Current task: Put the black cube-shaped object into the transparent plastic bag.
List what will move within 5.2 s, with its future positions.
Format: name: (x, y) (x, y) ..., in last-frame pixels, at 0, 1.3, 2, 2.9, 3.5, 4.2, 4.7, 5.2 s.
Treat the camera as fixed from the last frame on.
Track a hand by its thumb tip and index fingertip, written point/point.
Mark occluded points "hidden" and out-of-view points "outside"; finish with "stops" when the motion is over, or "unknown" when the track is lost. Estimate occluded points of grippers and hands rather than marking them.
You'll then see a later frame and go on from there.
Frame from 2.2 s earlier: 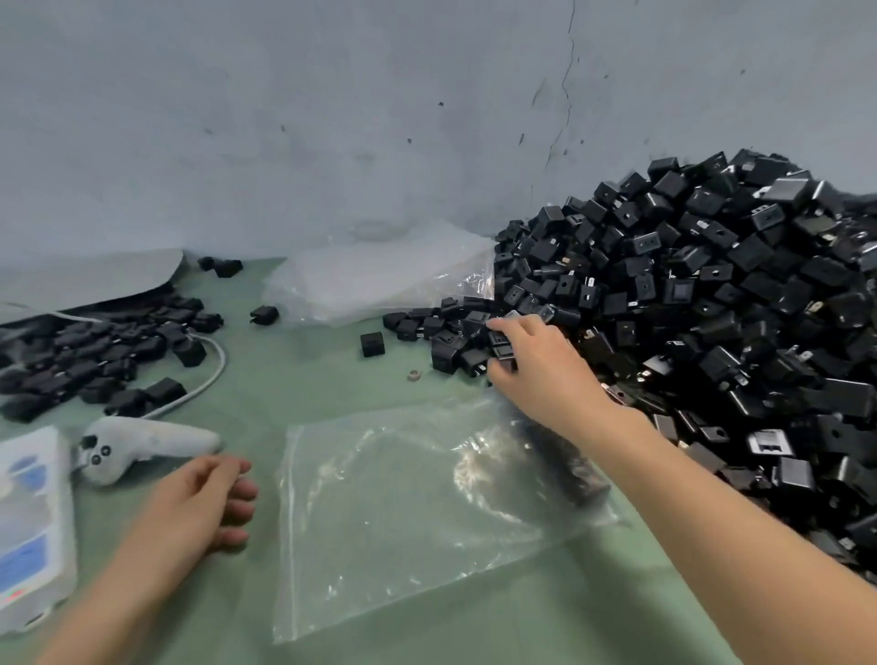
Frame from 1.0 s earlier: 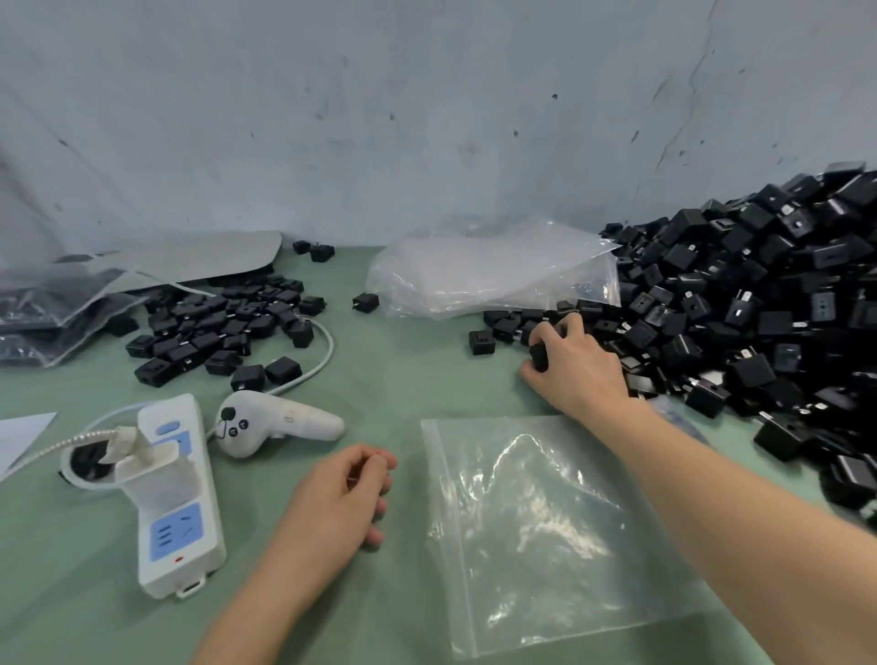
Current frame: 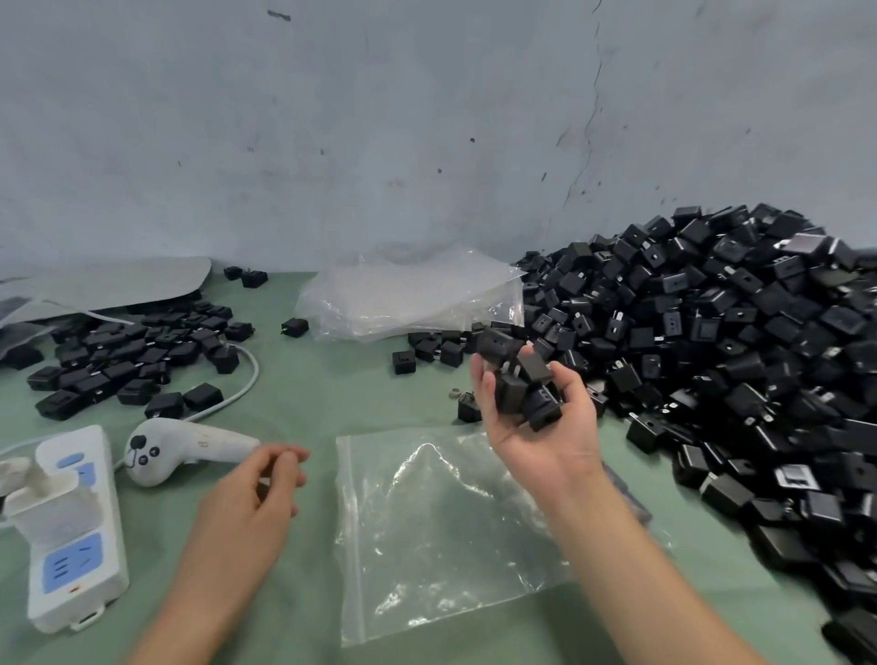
transparent zip bag: (473, 524) (473, 524) (489, 535) (468, 555) (482, 542) (459, 525) (454, 518) (443, 523)
handful of black cube chargers: (521, 380) (572, 450) (467, 513) (462, 507) (563, 425) (566, 427) (591, 423) (576, 406)
black cube charger: hidden (343, 497) (373, 524) (386, 502) (426, 488) (430, 476) (464, 443) (474, 452)
left hand: (287, 456)/(310, 456) (373, 508)/(369, 473) (380, 500)/(360, 553) (393, 505)/(385, 481) (453, 502)/(452, 478) (391, 532)/(400, 516) (462, 481)/(471, 467) (438, 439)/(453, 457)
right hand: (536, 355)/(515, 342) (570, 405)/(554, 407) (443, 511)/(430, 472) (429, 495)/(404, 438) (548, 407)/(548, 379) (545, 412)/(551, 380) (581, 396)/(578, 376) (560, 391)/(568, 364)

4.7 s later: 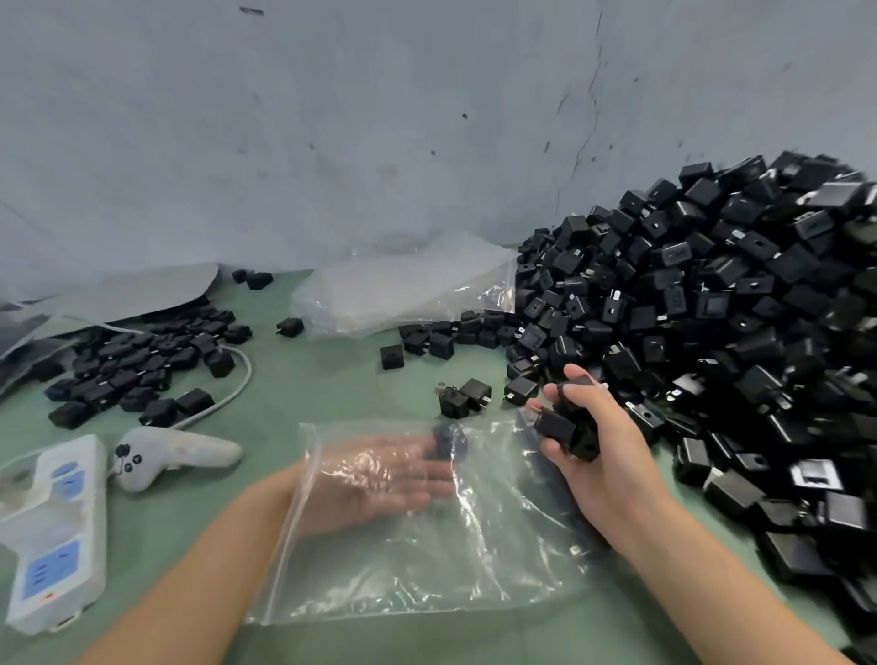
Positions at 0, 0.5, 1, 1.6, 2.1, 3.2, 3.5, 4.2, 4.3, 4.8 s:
transparent zip bag: (438, 518) (423, 524) (438, 524) (422, 513) (428, 511) (413, 531) stops
handful of black cube chargers: (569, 418) (550, 400) (550, 402) (545, 404) (544, 405) (434, 476) (497, 433) (536, 424) (542, 421) (555, 406)
black cube charger: (449, 440) (456, 450) (467, 437) (487, 431) (496, 431) stops
black cube charger: hidden hidden hidden hidden hidden hidden (223, 467) (323, 505) (321, 506) (377, 498)
left hand: (434, 482)/(450, 467) (403, 440)/(427, 457) (436, 460)/(457, 459) (441, 426)/(471, 431) (446, 416)/(486, 425) (422, 472)/(421, 464) (237, 470)/(239, 443) (285, 509)/(300, 479) (302, 514)/(313, 490) (375, 514)/(385, 487)
right hand: (556, 390)/(556, 367) (533, 385)/(540, 355) (531, 395)/(537, 369) (528, 394)/(533, 371) (527, 396)/(531, 371) (404, 507)/(374, 446) (474, 431)/(452, 395) (519, 423)/(505, 388) (532, 425)/(516, 391) (536, 430)/(522, 412)

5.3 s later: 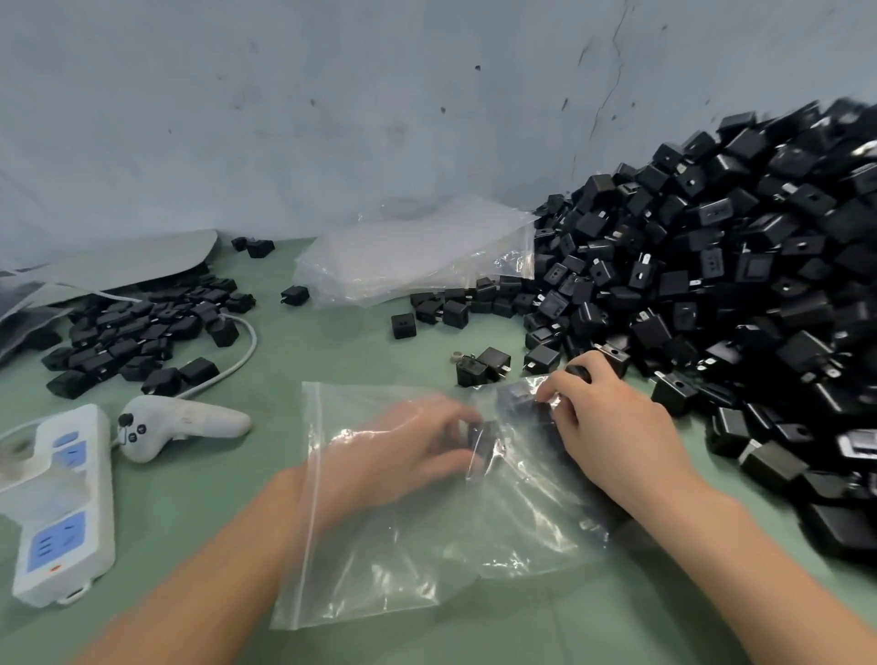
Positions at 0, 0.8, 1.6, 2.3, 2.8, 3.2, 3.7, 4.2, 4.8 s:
handful of black cube chargers: (575, 376) (578, 377) (577, 377) (575, 377) (575, 379) (596, 353) (467, 427) (598, 375) (590, 381)
black cube charger: (476, 439) (521, 424) (528, 424) (523, 419) (524, 428) stops
black cube charger: hidden hidden hidden hidden hidden hidden (440, 448) (273, 487) (315, 489)
left hand: (477, 451)/(487, 422) (486, 455)/(504, 423) (472, 465)/(530, 432) (476, 469)/(525, 444) (466, 444)/(491, 433) (199, 378)/(244, 374) (442, 437)/(452, 426) (318, 504)/(302, 464) (241, 441)/(260, 431)
right hand: (560, 396)/(544, 395) (559, 394)/(545, 392) (551, 399)/(549, 397) (552, 397)/(547, 396) (558, 394)/(547, 395) (583, 342)/(559, 317) (444, 425)/(416, 410) (576, 371)/(558, 354) (565, 379)/(548, 364)

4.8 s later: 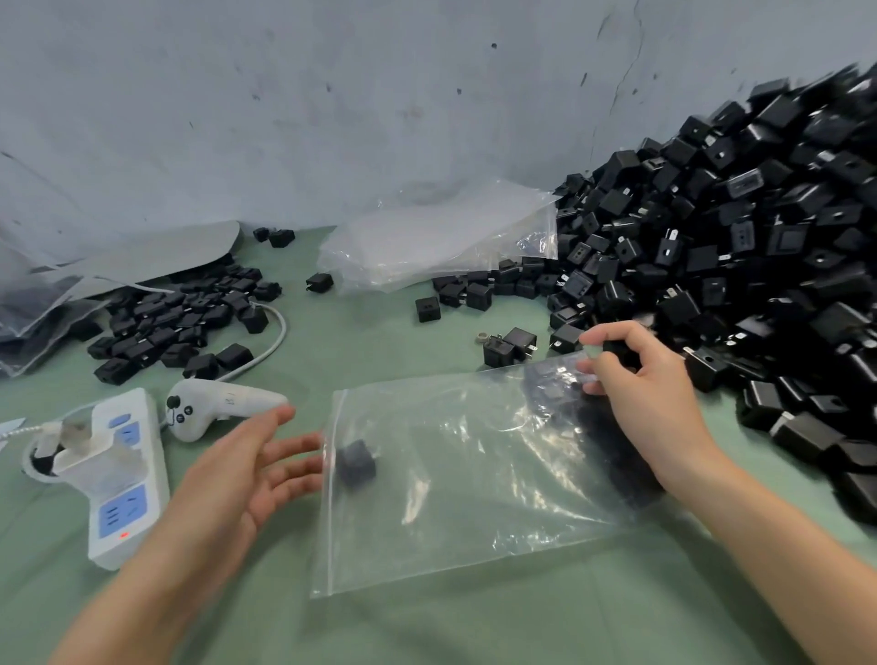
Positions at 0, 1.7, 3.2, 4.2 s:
black cube charger: (355, 463) (450, 471) (533, 438) (568, 426)
left hand: (285, 419)/(301, 410) (432, 476)/(432, 435) (537, 460)/(545, 414) (501, 415)/(516, 420)

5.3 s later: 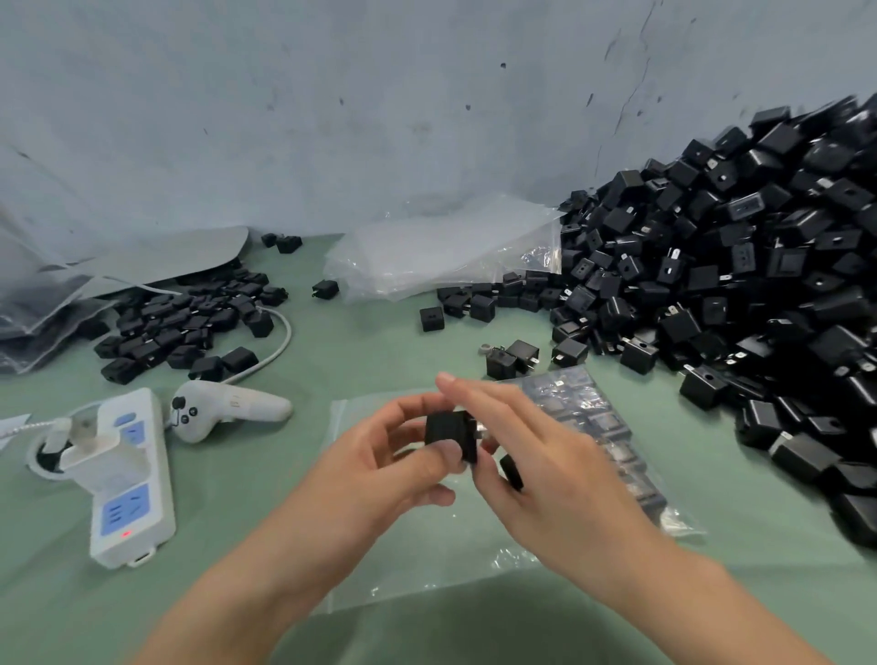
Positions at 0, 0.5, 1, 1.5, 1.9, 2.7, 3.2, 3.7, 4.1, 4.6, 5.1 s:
transparent zip bag: (480, 500) (474, 486) (472, 490) (488, 482) (498, 482) (475, 488) (474, 490) (473, 489) (470, 491) stops
handful of black cube chargers: (510, 469) (623, 411) (597, 416) hidden hidden hidden hidden hidden hidden hidden hidden
black cube charger: (451, 436) (323, 456) (374, 487) (452, 497) (523, 476) (544, 479) (576, 490) (590, 479) (585, 475) (587, 466) (604, 461)
left hand: (458, 449)/(460, 405) (350, 466)/(344, 452) (372, 507)/(378, 472) (447, 515)/(465, 461) (523, 493)/(523, 457) (545, 488)/(557, 459) (568, 499)/(581, 506) (586, 505)/(574, 480) (584, 499)/(587, 466) (592, 507)/(548, 473) (566, 478)/(575, 472)
right hand: (479, 446)/(441, 375) (585, 388)/(564, 374) (564, 393)/(538, 389) (607, 378)/(586, 378) (591, 391)/(573, 389) (594, 390)/(573, 388) (594, 391)/(574, 388) (595, 392)/(574, 390) (593, 393)/(572, 390) (594, 389)/(573, 388) (616, 376)/(595, 372)

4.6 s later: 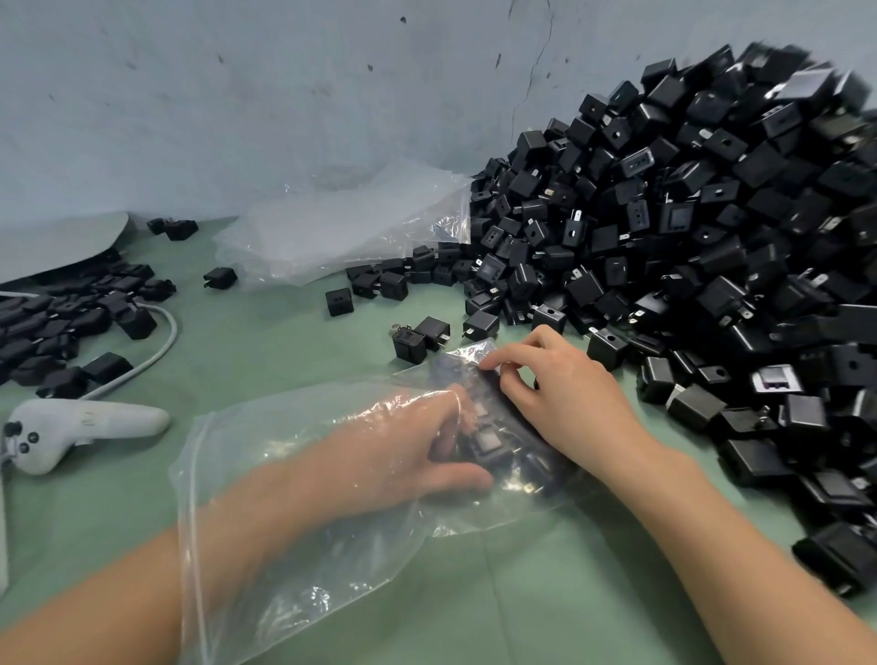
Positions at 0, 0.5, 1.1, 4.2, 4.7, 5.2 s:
transparent zip bag: (373, 490) (370, 493) (376, 490) (390, 472) (385, 468) (352, 491)
black cube charger: (486, 444) (505, 437) (505, 437) hidden hidden hidden
left hand: (495, 486)/(452, 456) (469, 459)/(481, 451) (429, 450)/(466, 439) unknown
right hand: (500, 362)/(481, 362) (520, 346)/(500, 343) (519, 344)/(500, 341) (233, 552)/(228, 468) (231, 564)/(235, 497) (410, 399)/(404, 336)

